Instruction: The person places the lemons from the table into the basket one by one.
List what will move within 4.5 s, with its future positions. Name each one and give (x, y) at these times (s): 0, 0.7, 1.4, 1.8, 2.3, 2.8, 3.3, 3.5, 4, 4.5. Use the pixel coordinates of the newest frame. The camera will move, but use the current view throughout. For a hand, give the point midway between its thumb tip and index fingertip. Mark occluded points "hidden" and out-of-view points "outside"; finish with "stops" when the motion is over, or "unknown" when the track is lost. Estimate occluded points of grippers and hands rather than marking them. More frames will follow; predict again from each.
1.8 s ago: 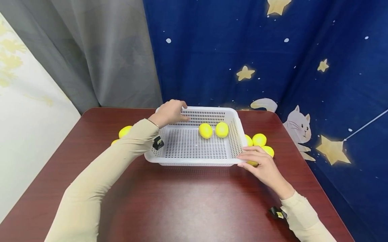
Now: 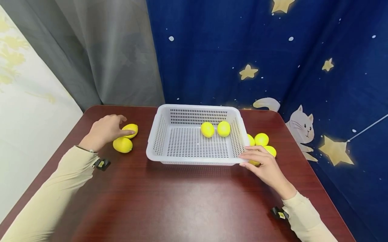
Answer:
yellow lemon: (122, 145) (123, 144) (123, 143) (123, 143) (122, 140) (122, 128) (127, 125) (128, 125) (134, 119) (145, 114)
left hand: (125, 127) (120, 143) (120, 144) (120, 144) (118, 140) (118, 129) (122, 125) (123, 124) (130, 119) (141, 114)

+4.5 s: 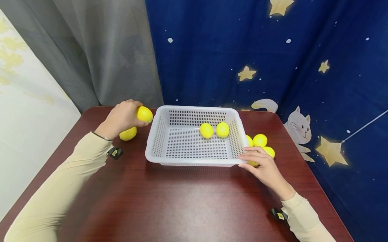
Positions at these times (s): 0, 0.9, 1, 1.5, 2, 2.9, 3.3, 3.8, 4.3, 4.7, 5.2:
yellow lemon: (144, 115) (166, 111) (169, 112) (180, 116) (190, 122) (196, 128) (197, 130) stops
left hand: (140, 115) (162, 112) (165, 111) (177, 116) (186, 124) (191, 130) (193, 131) stops

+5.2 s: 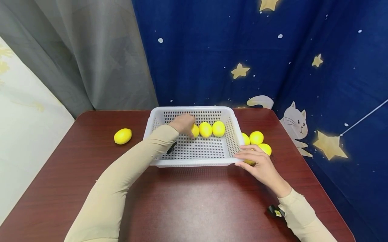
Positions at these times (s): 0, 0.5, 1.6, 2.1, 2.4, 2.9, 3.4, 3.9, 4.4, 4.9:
left hand: (189, 133) (190, 133) (189, 132) (192, 120) (186, 117) (167, 110) (150, 107) (131, 114) (125, 126) (122, 136)

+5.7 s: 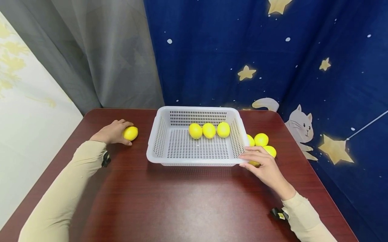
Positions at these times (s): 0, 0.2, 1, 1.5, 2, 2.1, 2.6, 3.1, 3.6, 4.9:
yellow lemon: (130, 133) (130, 133) (130, 133) (130, 127) (132, 117) (133, 116) (137, 112) (147, 107) (154, 106) (177, 108)
left hand: (128, 135) (129, 135) (128, 134) (127, 128) (129, 119) (130, 119) (135, 114) (144, 110) (151, 109) (174, 112)

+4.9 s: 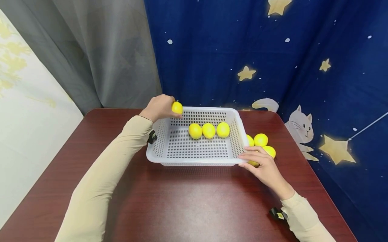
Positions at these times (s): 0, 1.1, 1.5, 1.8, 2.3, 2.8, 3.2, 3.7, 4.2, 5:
yellow lemon: (176, 108) (184, 123) (184, 126) (184, 128) stops
left hand: (174, 112) (181, 127) (181, 129) (181, 131) (181, 133) (182, 133) (182, 132) (182, 134) (184, 131) (183, 124)

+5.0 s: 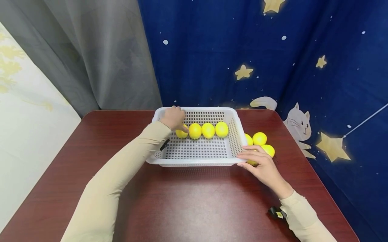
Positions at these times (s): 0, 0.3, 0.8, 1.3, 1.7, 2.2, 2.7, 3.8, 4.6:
left hand: (181, 125) (182, 118) (173, 120) (161, 123) (154, 135) (150, 151) (150, 160) stops
right hand: (236, 162) (236, 162) (235, 162) (235, 162) (235, 162) (235, 162) (234, 162) (235, 160) (251, 161)

